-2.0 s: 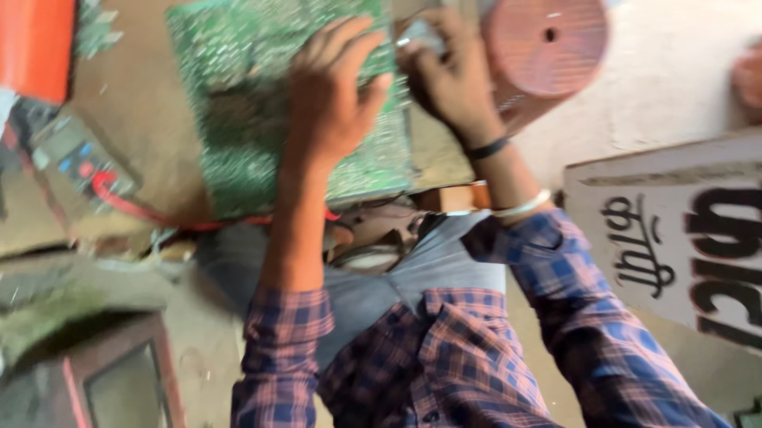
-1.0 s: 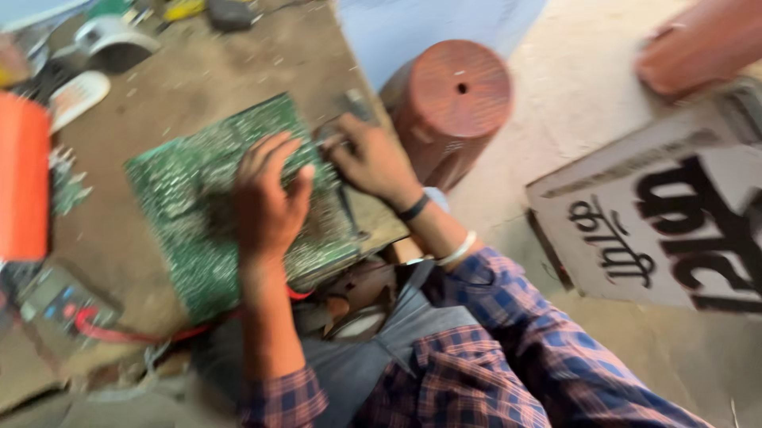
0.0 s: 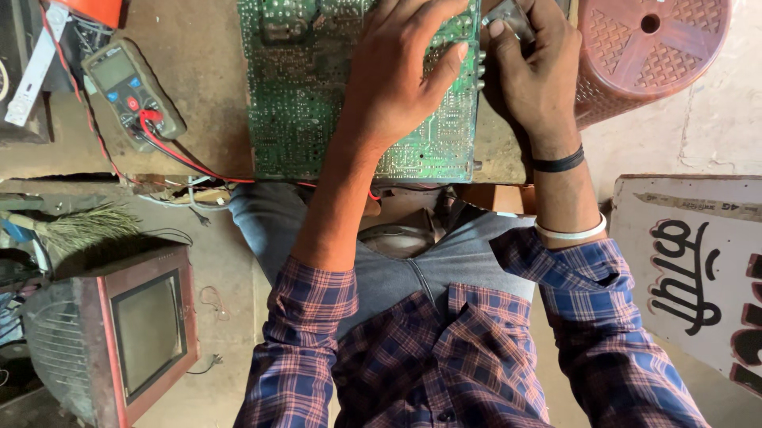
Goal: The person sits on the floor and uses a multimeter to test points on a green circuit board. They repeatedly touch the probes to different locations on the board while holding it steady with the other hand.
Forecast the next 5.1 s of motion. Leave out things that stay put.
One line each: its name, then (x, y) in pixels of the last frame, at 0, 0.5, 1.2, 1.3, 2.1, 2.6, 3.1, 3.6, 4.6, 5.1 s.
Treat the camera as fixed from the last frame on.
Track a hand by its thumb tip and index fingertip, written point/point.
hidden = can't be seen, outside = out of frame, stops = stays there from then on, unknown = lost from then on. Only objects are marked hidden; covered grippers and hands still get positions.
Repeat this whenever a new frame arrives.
red multimeter probe: hidden hidden hidden hidden (372, 119) (372, 119) (372, 119) (377, 102) outside outside
small grey metal component: (510, 17) (508, 19) (507, 22) (509, 23) (501, 24) (502, 23) (503, 24) (500, 28) (502, 30) (505, 24)
left hand: (463, 43)/outside (462, 46)/(462, 3) (461, 47)/(461, 5) (462, 47)/(461, 3) (364, 273)/(324, 242) (369, 268)/(334, 236) (349, 246)/(338, 226) (393, 111)/(366, 100) outside outside

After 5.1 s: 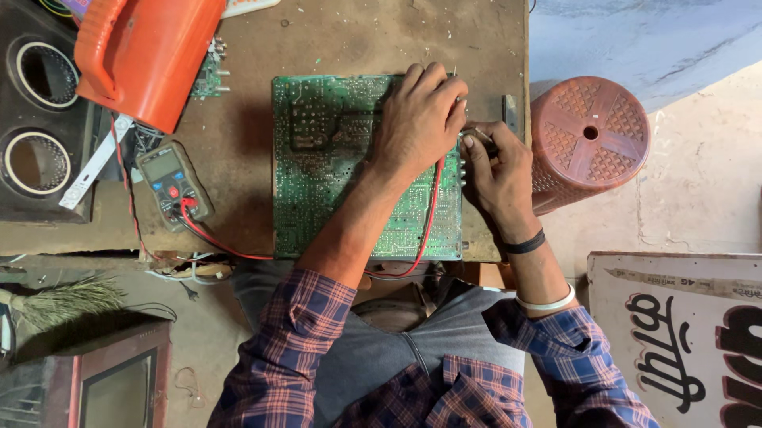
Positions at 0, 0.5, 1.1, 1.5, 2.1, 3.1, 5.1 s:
red multimeter probe: (450, 119) (440, 117) (445, 113) (439, 117) (433, 111) (441, 113) hidden
small grey metal component: (480, 137) (480, 130) hidden hidden hidden (467, 117) hidden
left hand: (464, 106)/(456, 100) (441, 89)/(452, 81) (443, 107)/(462, 100) (444, 94)/(446, 101) (443, 92)/(447, 80) (454, 94)/(464, 85) unknown
right hand: (469, 140)/(472, 131) (485, 136)/(490, 107) (471, 155)/(466, 134) (468, 151)/(471, 135) (472, 147)/(469, 127) (466, 129)/(480, 100) (461, 124)/(455, 118)

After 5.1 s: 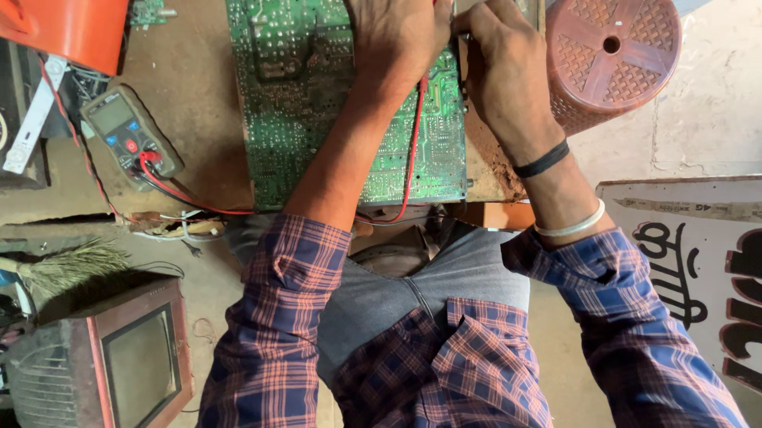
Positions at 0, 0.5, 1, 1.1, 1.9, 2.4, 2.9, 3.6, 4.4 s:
red multimeter probe: hidden (429, 30) (426, 31) (428, 33) (428, 31) (426, 16) (436, 23) (443, 35) (455, 32)
large green circuit board: hidden (349, 92) (347, 92) (348, 95) (349, 92) (348, 94) (357, 86) (368, 85) (373, 83)
right hand: (469, 39)/(461, 32) (472, 41)/(460, 29) (467, 36)/(460, 21) (468, 39)/(458, 22) (467, 32)/(460, 21) (475, 45)/(473, 17) (492, 43)/(496, 18) (486, 34)/(504, 6) (495, 33)/(508, 1)

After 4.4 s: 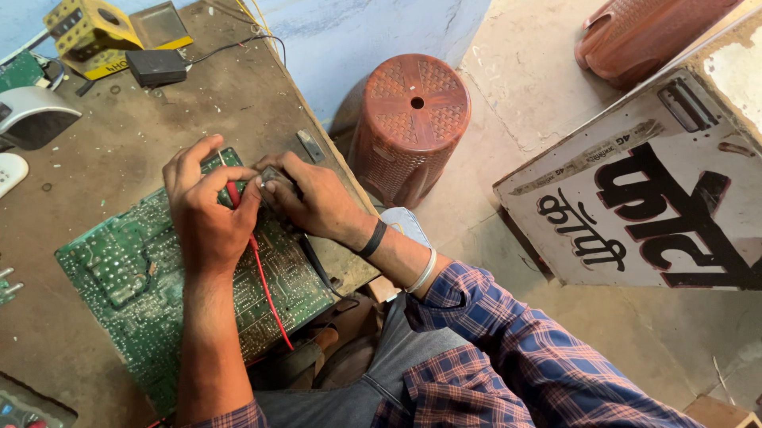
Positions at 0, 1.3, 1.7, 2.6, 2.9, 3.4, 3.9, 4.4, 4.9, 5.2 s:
small grey metal component: (276, 181) (273, 182) (272, 181) (262, 188) (261, 188) (261, 190) (263, 189) (260, 190) stops
left hand: (260, 181)/(251, 176) (259, 183)/(243, 186) (253, 180)/(239, 181) (231, 180)/(181, 155) (236, 176)/(198, 154) (237, 175)/(201, 157) (237, 176)/(201, 157) (234, 179)/(198, 160) stops
right hand: (269, 187)/(265, 164) (263, 193)/(253, 156) (262, 188)/(258, 167) (260, 198)/(253, 181) (263, 192)/(249, 179) (255, 192)/(250, 183) (258, 192)/(253, 189) (256, 192)/(252, 191) (258, 183)/(256, 193) (260, 182)/(256, 189)

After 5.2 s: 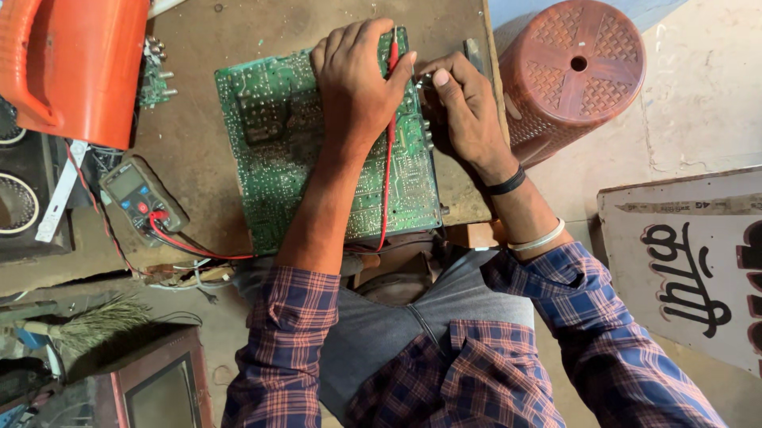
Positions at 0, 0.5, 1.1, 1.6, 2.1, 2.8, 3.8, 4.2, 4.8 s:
small grey metal component: (430, 77) (425, 83) (427, 83) (424, 87) (419, 96) (421, 105) (422, 120) stops
right hand: (439, 73)/(424, 80) (434, 80)/(423, 81) (437, 79)/(423, 81) (435, 84)/(418, 79) (428, 102)/(418, 83) (427, 114)/(419, 90) (426, 126)/(419, 103) stops

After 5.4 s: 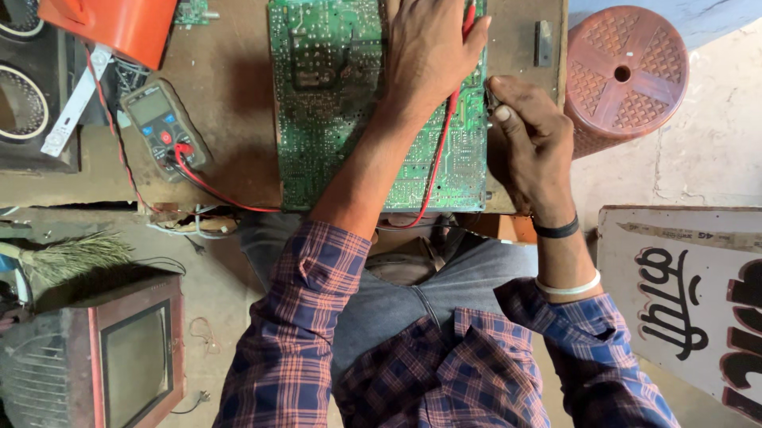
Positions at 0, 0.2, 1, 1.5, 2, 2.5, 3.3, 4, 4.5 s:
left hand: (489, 21)/(466, 1) (489, 16)/outside (491, 21)/(468, 4) (489, 24)/outside (491, 19)/outside (489, 20)/outside stops

